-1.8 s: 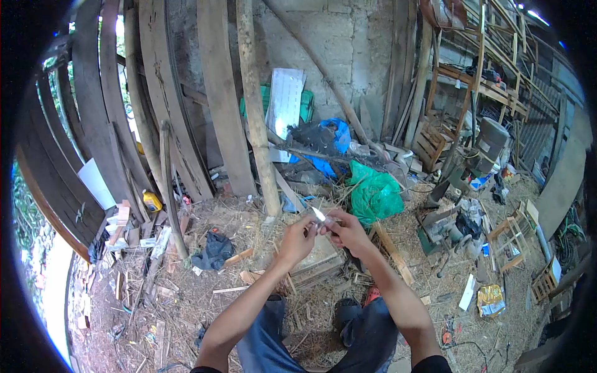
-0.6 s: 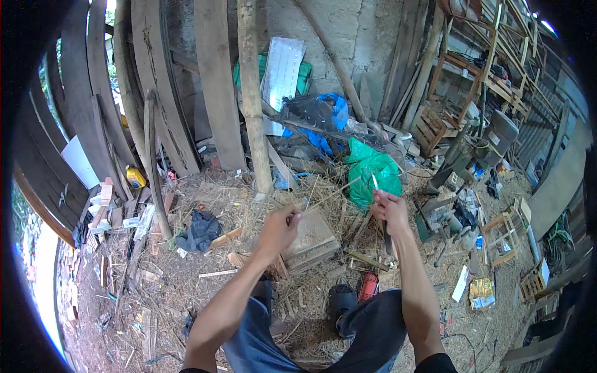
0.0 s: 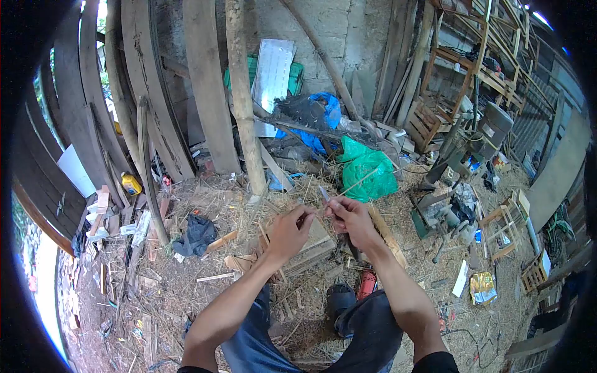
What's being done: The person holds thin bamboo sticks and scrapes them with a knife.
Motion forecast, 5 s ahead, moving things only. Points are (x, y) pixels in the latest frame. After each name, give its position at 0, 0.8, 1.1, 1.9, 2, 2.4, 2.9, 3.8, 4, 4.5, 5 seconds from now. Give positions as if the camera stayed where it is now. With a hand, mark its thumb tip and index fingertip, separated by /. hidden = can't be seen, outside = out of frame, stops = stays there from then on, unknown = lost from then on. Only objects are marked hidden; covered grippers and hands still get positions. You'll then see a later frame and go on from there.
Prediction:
knife with dark handle: (338, 216) (349, 217) (339, 218) (356, 217) (342, 224) (340, 217) (353, 208) (339, 215) (369, 202) (369, 205) (344, 201)
thin bamboo stick: (341, 194) (343, 206) (330, 208) (331, 198) (333, 199) (338, 203) (335, 211) (334, 208) (329, 212) (325, 198) (320, 206)
left hand: (313, 215)/(311, 213) (317, 223)/(315, 222) (312, 222)/(310, 221) (306, 220)/(303, 221) (309, 221)/(305, 221) (315, 222)/(311, 222) (317, 224)/(314, 225) (312, 220)/(309, 220) (308, 222)/(303, 221) (291, 221)/(289, 222) (309, 222)/(307, 222)
right hand: (333, 202)/(327, 207) (343, 206)/(343, 216) (333, 210)/(334, 221) (350, 207)/(354, 224) (339, 213)/(346, 230) (340, 205)/(332, 210) (351, 200)/(350, 209) (341, 205)/(338, 208) (365, 198)/(364, 198) (367, 194)/(363, 198) (341, 196)/(337, 198)

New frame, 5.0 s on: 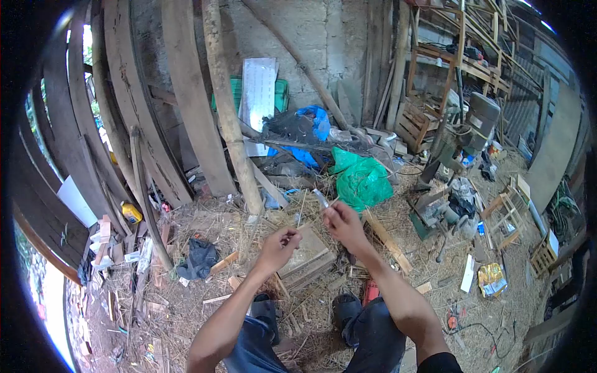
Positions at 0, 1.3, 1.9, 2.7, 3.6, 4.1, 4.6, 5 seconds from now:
knife with dark handle: (332, 214) (355, 210) (312, 234) (319, 232) (348, 217) (354, 209) (325, 217) (354, 216)
thin bamboo stick: (309, 221) (280, 242) (295, 228) (300, 231) (308, 230) (313, 232) (315, 210) (313, 228)
left hand: (299, 238)/(298, 239) (298, 235)/(293, 234) (292, 232)/(289, 229) (295, 238)/(293, 237) (294, 242)/(294, 241) (302, 243)/(299, 242) (288, 234)/(285, 233) (289, 242)/(287, 241)
right hand: (329, 209)/(325, 212) (345, 207)/(350, 209) (307, 225)/(303, 218) (317, 222)/(311, 218) (343, 204)/(340, 210) (350, 198)/(349, 204) (325, 210)/(321, 211) (348, 200)/(344, 206)

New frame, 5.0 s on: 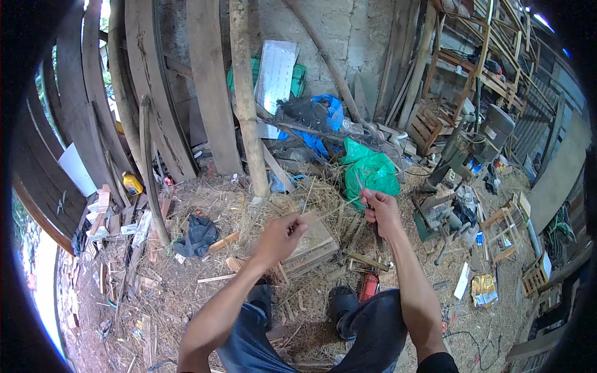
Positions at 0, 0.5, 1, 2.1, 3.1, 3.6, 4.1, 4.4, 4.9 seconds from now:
knife with dark handle: (369, 206) (352, 208) (337, 215) (337, 217) (361, 187) (321, 217) (338, 212) (336, 220) (338, 196)
thin bamboo stick: (328, 214) (329, 210) (333, 204) (328, 210) (311, 214) (294, 237) (294, 244) (294, 244) (291, 224)
left hand: (303, 225)/(300, 225) (304, 224)/(299, 224) (311, 223)/(305, 222) (311, 224)/(306, 224) (309, 224)/(305, 222) (306, 213)/(312, 204) (312, 224)/(320, 218) (308, 216)/(313, 214) (298, 212)/(300, 202)
right hand: (366, 190)/(361, 195) (349, 200)/(346, 208) (336, 204)/(331, 209) (334, 211)/(332, 218) (353, 185)/(350, 182) (320, 215)/(321, 222) (338, 214)/(338, 218) (336, 223)/(335, 222) (341, 210)/(347, 200)

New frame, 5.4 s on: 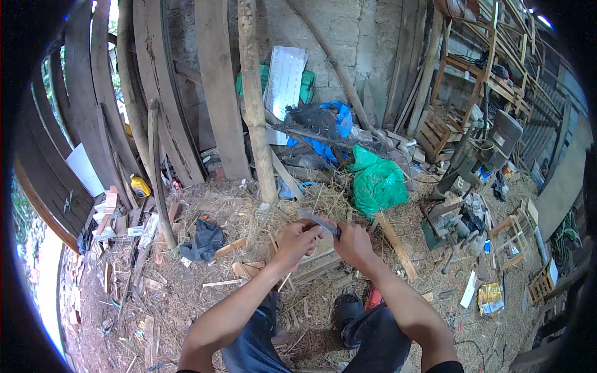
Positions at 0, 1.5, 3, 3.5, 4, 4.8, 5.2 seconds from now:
knife with dark handle: (328, 227) (336, 231) (352, 214) (336, 227) (352, 218) (341, 223) (345, 221)
thin bamboo stick: (303, 250) (313, 251) (320, 241) (317, 249) (313, 239) (305, 216) (278, 201)
left hand: (320, 228)/(324, 226) (326, 238)/(330, 235) (330, 233)/(334, 231) (328, 232)/(333, 230) (324, 233)/(329, 231) (304, 208)/(308, 205) (274, 199)/(277, 198)
right hand: (336, 233)/(339, 229) (345, 222)/(351, 232) (363, 211)/(368, 219) (345, 219)/(349, 227) (364, 213)/(367, 228) (327, 228)/(325, 229) (332, 229)/(336, 227)

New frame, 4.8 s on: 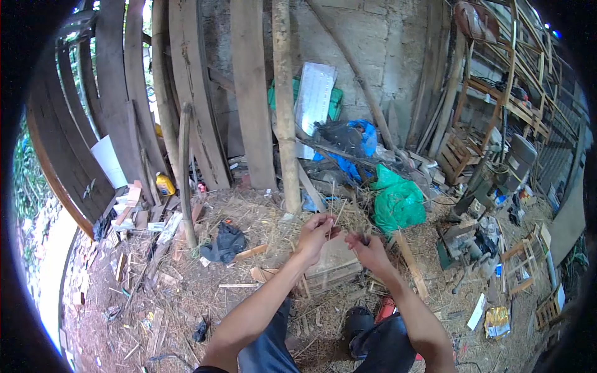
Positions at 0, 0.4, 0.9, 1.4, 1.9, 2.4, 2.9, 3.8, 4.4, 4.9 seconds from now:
knife with dark handle: (363, 235) (366, 234) (360, 234) (349, 240) (361, 235) (373, 230) (376, 232) (416, 238) (348, 236) (403, 225)
thin bamboo stick: (331, 227) (308, 211) (342, 239) (353, 233) (359, 229) (362, 236) (361, 237) (341, 228) (354, 231) (363, 241)
left hand: (331, 219)/(334, 217) (305, 208)/(307, 208) (339, 247)/(344, 242) (347, 238)/(354, 229) (352, 239)/(359, 232) (355, 242)/(362, 240) (354, 243)/(360, 240) (333, 243)/(338, 240) (347, 239)/(352, 233) (352, 253)/(358, 248)
right hand: (350, 239)/(348, 240) (354, 240)/(358, 239) (366, 240)/(364, 232) (357, 243)/(359, 243) (371, 234)/(373, 237) (377, 235)/(379, 235) (384, 233)/(385, 233) (414, 242)/(419, 249) (360, 234)/(360, 234) (408, 233)/(411, 239)

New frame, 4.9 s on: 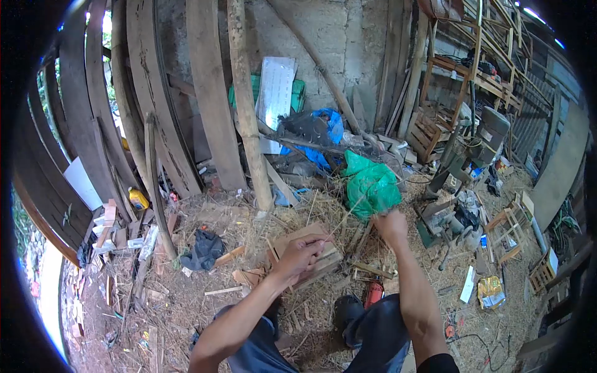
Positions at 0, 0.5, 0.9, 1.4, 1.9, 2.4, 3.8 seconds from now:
knife with dark handle: (376, 209) (320, 229) (366, 207) (329, 226) (366, 200) (334, 221) (356, 217)
thin bamboo stick: (334, 231) (326, 218) (322, 229) (324, 222) (325, 220) (320, 217) (329, 231)
left hand: (324, 244)/(331, 239) (319, 232)/(325, 227) (315, 241)/(321, 238) (318, 233)/(323, 229) (316, 234)/(323, 232) (313, 228)/(318, 220) (322, 243)/(328, 232)
right hand: (382, 216)/(387, 222) (333, 230)/(333, 231) (370, 214)/(376, 220) (336, 226)/(337, 226) (356, 207)/(356, 209) (337, 222)/(340, 223) (364, 220)/(371, 223)

